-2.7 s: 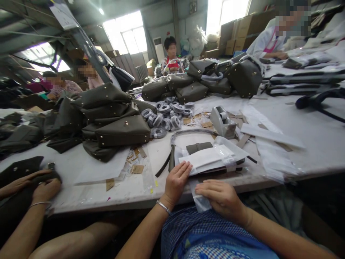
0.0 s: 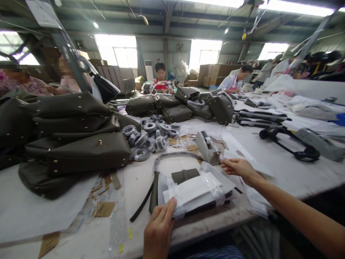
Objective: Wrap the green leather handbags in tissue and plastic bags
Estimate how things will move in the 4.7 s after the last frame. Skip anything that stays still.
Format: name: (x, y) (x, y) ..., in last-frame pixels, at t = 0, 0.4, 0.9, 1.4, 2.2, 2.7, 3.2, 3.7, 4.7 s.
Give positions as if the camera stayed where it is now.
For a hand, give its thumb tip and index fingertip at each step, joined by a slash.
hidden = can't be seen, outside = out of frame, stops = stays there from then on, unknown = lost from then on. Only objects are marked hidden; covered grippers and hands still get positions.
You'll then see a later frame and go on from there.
green leather handbag with white wrapping: (192, 191) (192, 192) (191, 193) (190, 196) (190, 192) (189, 192) (190, 191) (194, 194) (177, 187)
piece of clear tape: (221, 162) (226, 160) (212, 181) (173, 199) (172, 196) hidden hidden hidden hidden
left hand: (165, 217)/(176, 199) (164, 216)/(176, 200) (167, 216)/(175, 199) (170, 215)/(173, 199) (173, 214)/(178, 210) (174, 215)/(178, 210) (173, 214)/(178, 211) (171, 219)/(180, 213) (99, 199)/(122, 180)
right hand: (221, 161)/(222, 166) (227, 159)/(227, 164) (214, 185)/(215, 184) (177, 198)/(178, 195) (172, 195)/(173, 182) (168, 169)/(170, 167) (164, 179)/(168, 182) (167, 188)/(163, 176) (210, 169)/(204, 153)

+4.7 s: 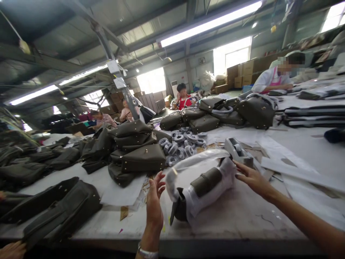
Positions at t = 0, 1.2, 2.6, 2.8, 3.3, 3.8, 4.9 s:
green leather handbag with white wrapping: (205, 189) (192, 165) (207, 202) (205, 202) (213, 194) (211, 184) (203, 194)
coiled strap in plastic wrap: hidden (216, 140) (195, 172) (192, 169) (200, 169) (195, 158) (193, 170)
brown and white paper strip: (267, 174) (267, 174) (267, 174) (267, 174) (267, 174) (266, 178) (209, 177)
left hand: (152, 180)/(163, 174) (167, 161)/(184, 177) (192, 161)/(192, 157) (193, 159)/(193, 154) (199, 164)/(198, 164) (193, 149)/(191, 148) (191, 161)/(195, 163)
right hand: (236, 173)/(229, 159) (222, 140)/(215, 134) (194, 178)/(196, 170) (189, 175)/(191, 169) (214, 180)/(211, 175) (263, 173)/(274, 174) (220, 184)/(212, 183)

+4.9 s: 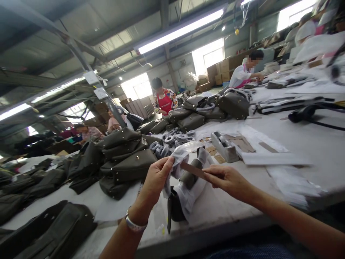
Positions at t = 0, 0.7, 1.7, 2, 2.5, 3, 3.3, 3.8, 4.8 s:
green leather handbag with white wrapping: (189, 187) (188, 190) (190, 184) (192, 186) (194, 182) (192, 183) (193, 180) (191, 175) (190, 179)
brown and white paper strip: (194, 170) (186, 163) (183, 162) (187, 163) (184, 164) (185, 162) (184, 160) (177, 158) (176, 158)
left hand: (174, 159)/(179, 161) (182, 165)/(187, 160) (187, 165)/(185, 163) (185, 168)/(186, 162) (181, 173)/(183, 158) (186, 172)/(183, 156) (183, 168)/(177, 158) (179, 168)/(173, 159) (178, 165)/(172, 157)
right hand: (203, 175)/(198, 176) (187, 160)/(182, 162) (190, 165)/(186, 167) (191, 162)/(192, 174) (184, 165)/(181, 168) (187, 163)/(182, 162) (193, 161)/(192, 169) unknown

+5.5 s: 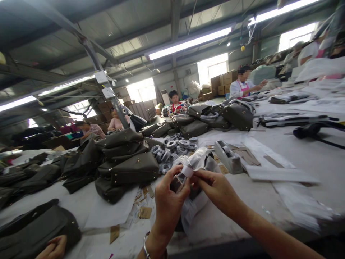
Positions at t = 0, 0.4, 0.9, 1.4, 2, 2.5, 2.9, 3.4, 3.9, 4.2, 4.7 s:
green leather handbag with white wrapping: (195, 193) (198, 194) (197, 195) (196, 195) (200, 192) (192, 191) (195, 189) (198, 185) (194, 188) (187, 178) (187, 178)
brown and white paper strip: (187, 171) (189, 172) (190, 172) (189, 172) (193, 172) (179, 163) (184, 169) hidden hidden hidden hidden
brown hang tag with string and clear packet: hidden hidden hidden hidden hidden hidden hidden hidden hidden (203, 169) (204, 178)
left hand: (187, 179)/(182, 167) (190, 180)/(184, 168) (190, 178)/(183, 167) (188, 180)/(183, 170) (194, 195)/(183, 175) (168, 195)/(162, 185) (173, 191)/(170, 186) (172, 186)/(175, 183) (175, 176)/(177, 172) (197, 170)/(195, 162) (201, 170)/(203, 172)
right hand: (193, 177)/(189, 180) (193, 177)/(191, 177) (196, 175)/(192, 173) (194, 175)/(192, 173) (193, 167)/(192, 166) (214, 181)/(210, 182) (221, 157)/(215, 157) unknown

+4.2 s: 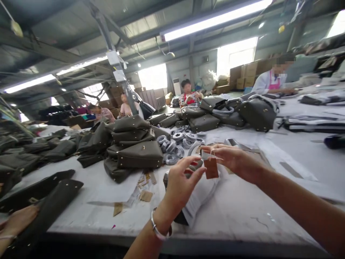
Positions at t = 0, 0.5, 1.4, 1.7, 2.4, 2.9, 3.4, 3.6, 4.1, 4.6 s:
brown hang tag with string and clear packet: (211, 168) (210, 177) (205, 188) (204, 191) (210, 178) (211, 182) (210, 194) (209, 193) (213, 185) (202, 192)
left hand: (204, 168)/(202, 159) (208, 168)/(210, 170) (206, 174)/(208, 178) (196, 167)/(199, 171) (191, 168)/(193, 165) (196, 173)/(199, 167) (196, 172)/(198, 172) (200, 175)/(201, 177) (207, 176)/(208, 178) (200, 171)/(202, 172)
right hand: (212, 150)/(209, 152) (213, 165)/(204, 165) (208, 177)/(202, 168) (205, 194)/(198, 181) (220, 185)/(215, 181) (226, 194)/(222, 187) (220, 204)/(213, 189) (217, 207)/(213, 201) (227, 197)/(222, 181) (209, 203)/(199, 191)

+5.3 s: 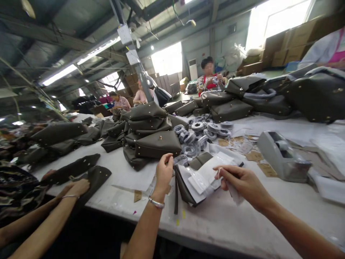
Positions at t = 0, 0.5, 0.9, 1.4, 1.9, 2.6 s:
green leather handbag with white wrapping: (208, 175) (221, 184) (237, 196) (255, 203) (255, 207) (255, 207)
brown hang tag with string and clear packet: (227, 183) (229, 182) (249, 194) (284, 235) (280, 237) (253, 224)
right hand: (218, 170)/(214, 173) (220, 167)/(215, 171) (249, 190)/(237, 188) (277, 239)/(257, 213) (302, 241)/(293, 236) (254, 212)/(242, 201)

